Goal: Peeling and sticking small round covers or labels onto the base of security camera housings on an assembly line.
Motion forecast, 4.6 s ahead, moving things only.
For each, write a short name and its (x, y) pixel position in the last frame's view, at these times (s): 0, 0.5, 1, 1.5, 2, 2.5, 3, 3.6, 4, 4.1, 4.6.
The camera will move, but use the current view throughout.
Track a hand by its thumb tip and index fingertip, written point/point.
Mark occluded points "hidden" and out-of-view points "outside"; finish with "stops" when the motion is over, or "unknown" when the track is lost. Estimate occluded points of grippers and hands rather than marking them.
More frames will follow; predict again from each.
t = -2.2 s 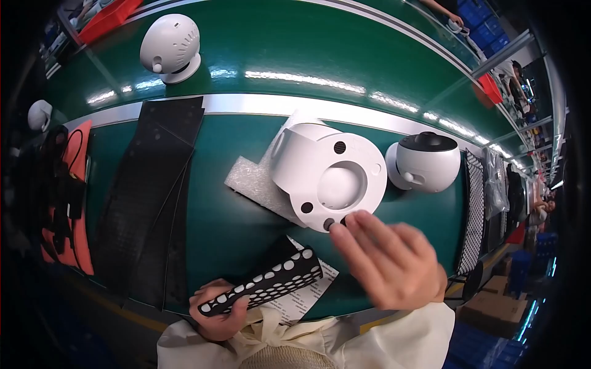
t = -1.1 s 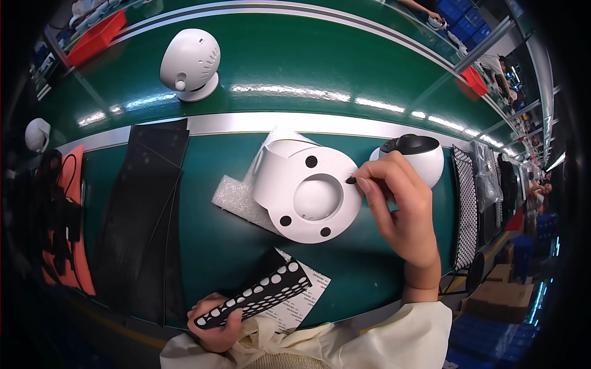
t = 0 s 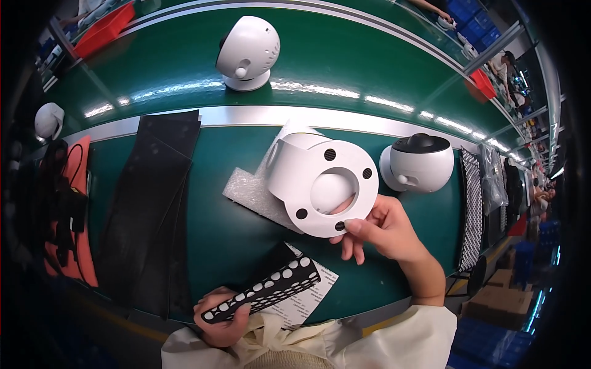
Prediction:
white security camera: (323, 183) (319, 184) (314, 181) (261, 227) (71, 108) (239, 40) (279, 49) stops
white security camera: (248, 53) (248, 53) (248, 53) (248, 53) (248, 53) (248, 53) (360, 62) (343, 98) (282, 229) (289, 217) (296, 202)
black sheet of round stickers: (266, 289) (268, 291) (269, 290) (284, 289) (286, 301) (281, 301) (278, 297) (275, 296) (263, 294) (263, 292) (242, 309)
left hand: (251, 304)/(234, 298) (250, 305)/(238, 300) (253, 306)/(240, 301) (270, 299)/(257, 293) (268, 307)/(257, 300) (266, 308)/(256, 304) (263, 307)/(251, 301) (262, 309)/(248, 304) (255, 309)/(230, 291) (255, 309)/(230, 292) (246, 307)/(233, 297)
right hand: (348, 223)/(337, 218) (341, 231)/(336, 224) (341, 228)/(338, 219) (347, 209)/(347, 196) (268, 102)/(262, 92) (268, 92)/(278, 86) (338, 94)/(341, 89) (390, 69)/(384, 98) (357, 182)/(339, 194) (350, 184)/(344, 188) (268, 314)/(246, 284)

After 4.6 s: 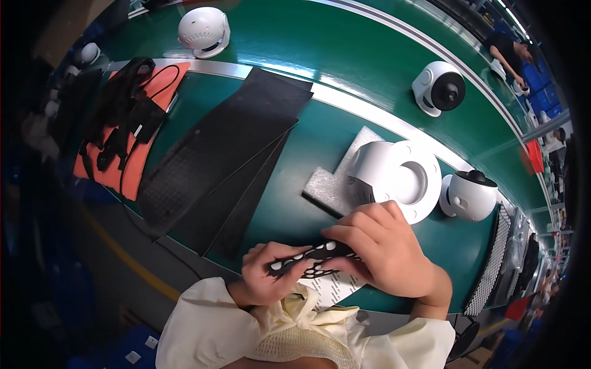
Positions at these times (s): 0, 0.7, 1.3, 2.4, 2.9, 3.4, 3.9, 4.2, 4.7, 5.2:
black sheet of round stickers: (309, 261) (299, 264) (336, 259) (331, 260) (324, 260) (324, 244) (298, 262) (287, 260) (292, 256) (337, 261)
small round black sticker: hidden hidden (409, 161) (398, 147) stops
small round black sticker: hidden hidden (422, 124) (427, 166) (426, 174) (420, 156) stops
left hand: (307, 262)/(301, 249) (312, 265)/(312, 256) (316, 259)/(301, 257) (310, 265)/(297, 258) (302, 267)/(287, 257) (301, 263)/(280, 230) (298, 264)/(294, 255) (302, 262)/(298, 247) (305, 261)/(305, 250) (312, 252)/(302, 251)
right hand: (336, 271)/(335, 232) (332, 271)/(328, 256) (422, 163)/(430, 127) (436, 172)/(437, 165) (434, 191)/(435, 179) (393, 231)/(391, 212) (321, 261)/(322, 240) (328, 269)/(311, 245) (324, 270)/(304, 248) (391, 204)/(399, 171)

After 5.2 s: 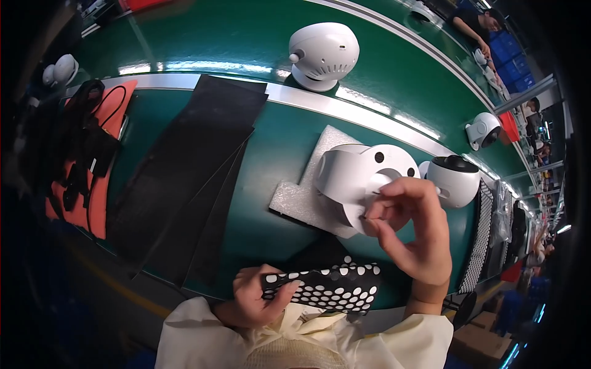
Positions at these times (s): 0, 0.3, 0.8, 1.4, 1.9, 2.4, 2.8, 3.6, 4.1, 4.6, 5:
white security camera: (365, 182) (365, 182) (365, 182) (365, 182) (365, 182) (365, 182) (365, 182) (368, 113) (362, 50) (433, 89) (433, 89)
white security camera: (324, 55) (324, 55) (324, 55) (324, 55) (324, 55) (324, 55) (324, 55) (324, 55) (324, 55) (324, 55) (458, 126)
black sheet of round stickers: (323, 287) (323, 286) (321, 280) (321, 276) (317, 279) (315, 281) (314, 278) (323, 284) (320, 279) (311, 273) (308, 268)
small round black sticker: (363, 218) (359, 217) (355, 210) (354, 208) (354, 208) (354, 208) (354, 208) hidden hidden hidden hidden
small round black sticker: (376, 193) (365, 190) (359, 190) (373, 211) (383, 226) (382, 226) (381, 226) hidden hidden hidden hidden
left hand: (295, 280)/(284, 281) (294, 282)/(283, 280) (292, 279)/(281, 277) (292, 279)/(279, 274) (287, 281)/(273, 276) (285, 284)/(271, 278) (286, 282)/(271, 276) (294, 282)/(283, 278) (292, 278)/(281, 274) (283, 274)/(271, 271) (279, 273)/(267, 270)
right hand: (378, 226)/(385, 192) (378, 220)/(380, 192) (372, 214)/(370, 184) (398, 224)/(399, 213) (398, 228)/(395, 227) (396, 231)/(394, 227) (408, 246)/(396, 222) (403, 120)/(404, 112) (336, 81)/(337, 69) (451, 122)/(454, 141) (440, 146)/(438, 141)

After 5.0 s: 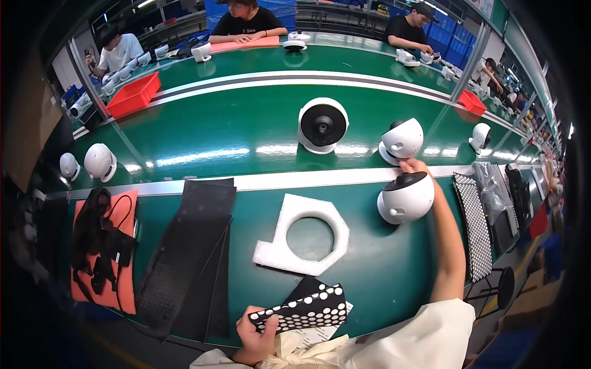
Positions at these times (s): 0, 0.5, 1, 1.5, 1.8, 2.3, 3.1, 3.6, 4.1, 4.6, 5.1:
white security camera: (402, 142) (429, 128) (322, 218) (315, 226) stops
black sheet of round stickers: (301, 309) (302, 308) (305, 315) (295, 301) (282, 316) (274, 317) (300, 310) (298, 310) (298, 309) (287, 309) (282, 310)
small round black sticker: hidden hidden hidden hidden hidden hidden (290, 191) (307, 195) (324, 199) stops
left hand: (276, 317)/(268, 317) (276, 318)/(266, 316) (280, 324)/(270, 317) (288, 319)/(260, 298) (281, 321)/(272, 311) (279, 318)/(271, 312) (284, 318)/(268, 317) (282, 320)/(265, 317) (280, 320)/(264, 317) (270, 322)/(254, 317) (292, 327)/(271, 290)
right hand: (403, 166)/(401, 162) (421, 146)/(423, 142) (367, 218)/(346, 212) (358, 246)/(356, 228) (302, 307)/(305, 292) (305, 312)/(282, 298) (308, 211)/(297, 188) (326, 203)/(322, 190) (332, 194)/(334, 191) (324, 235)/(320, 218) (312, 295)/(307, 283)

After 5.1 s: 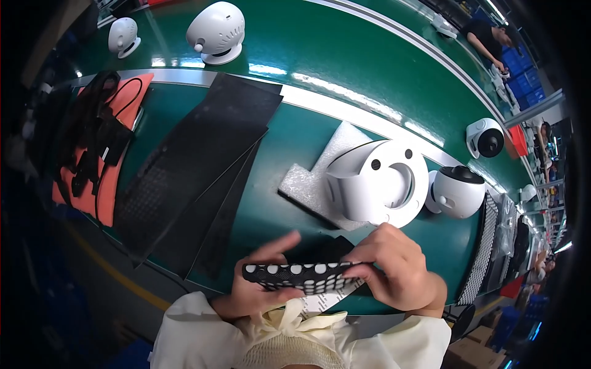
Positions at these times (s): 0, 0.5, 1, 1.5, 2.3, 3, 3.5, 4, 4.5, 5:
white security camera: (377, 183) (377, 183) (377, 183) (377, 183) (377, 183) (377, 183) (398, 190) (430, 77) (434, 89) (470, 110)
white security camera: (216, 33) (216, 33) (216, 33) (216, 33) (216, 33) (216, 33) (216, 33) (216, 33) (216, 33) (388, 50)
small round black sticker: (376, 164) (376, 164) (376, 164) (376, 164) (376, 164) (376, 164) (400, 204) hidden hidden hidden
small round black sticker: hidden hidden (385, 215) (384, 220) (382, 229) (382, 229) (399, 235) hidden hidden hidden
small round black sticker: hidden hidden (395, 196) (385, 207) (412, 211) (406, 218) (429, 222) hidden hidden hidden
left hand: (302, 296)/(290, 241) (294, 289)/(291, 273) (294, 288)/(293, 270) (296, 289)/(294, 271) (295, 286)/(289, 273) (291, 284)/(282, 270) (294, 283)/(286, 270) (288, 281)/(279, 269) (286, 288)/(274, 271) (286, 282)/(276, 269)
right hand: (348, 272)/(351, 257) (370, 267)/(353, 253) (398, 223)/(405, 195) (396, 227)/(397, 206) (422, 212)/(420, 210) (415, 246)/(422, 217) (419, 213)/(425, 196) (405, 95)/(407, 92) (398, 111)/(396, 111) (381, 76)/(382, 78)

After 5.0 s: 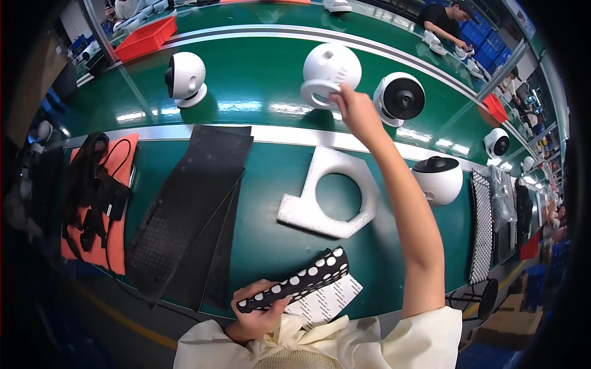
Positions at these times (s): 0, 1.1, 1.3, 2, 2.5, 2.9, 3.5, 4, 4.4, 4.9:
white security camera: (331, 76) (359, 187) stops
black sheet of round stickers: (297, 281) (296, 291) (297, 293) (294, 290) (297, 286) (299, 286) (297, 285) (296, 287) (301, 287) (314, 312)
left hand: (289, 295)/(278, 285) (289, 297)/(285, 280) (293, 301)/(290, 283) (283, 298)/(264, 285) (280, 298)/(250, 283) (280, 298)/(252, 285) (279, 298)/(251, 287) (277, 300)/(256, 288) (283, 300)/(252, 285) (309, 323)/(318, 309)
right hand: (336, 98)/(338, 98) (326, 291)/(330, 271) (329, 295)/(331, 278) (355, 276)/(337, 264) (344, 275)/(356, 235) (346, 269)/(342, 252) (354, 273)/(351, 271) (348, 274)/(343, 255) (354, 274)/(357, 249) (334, 287)/(312, 280)

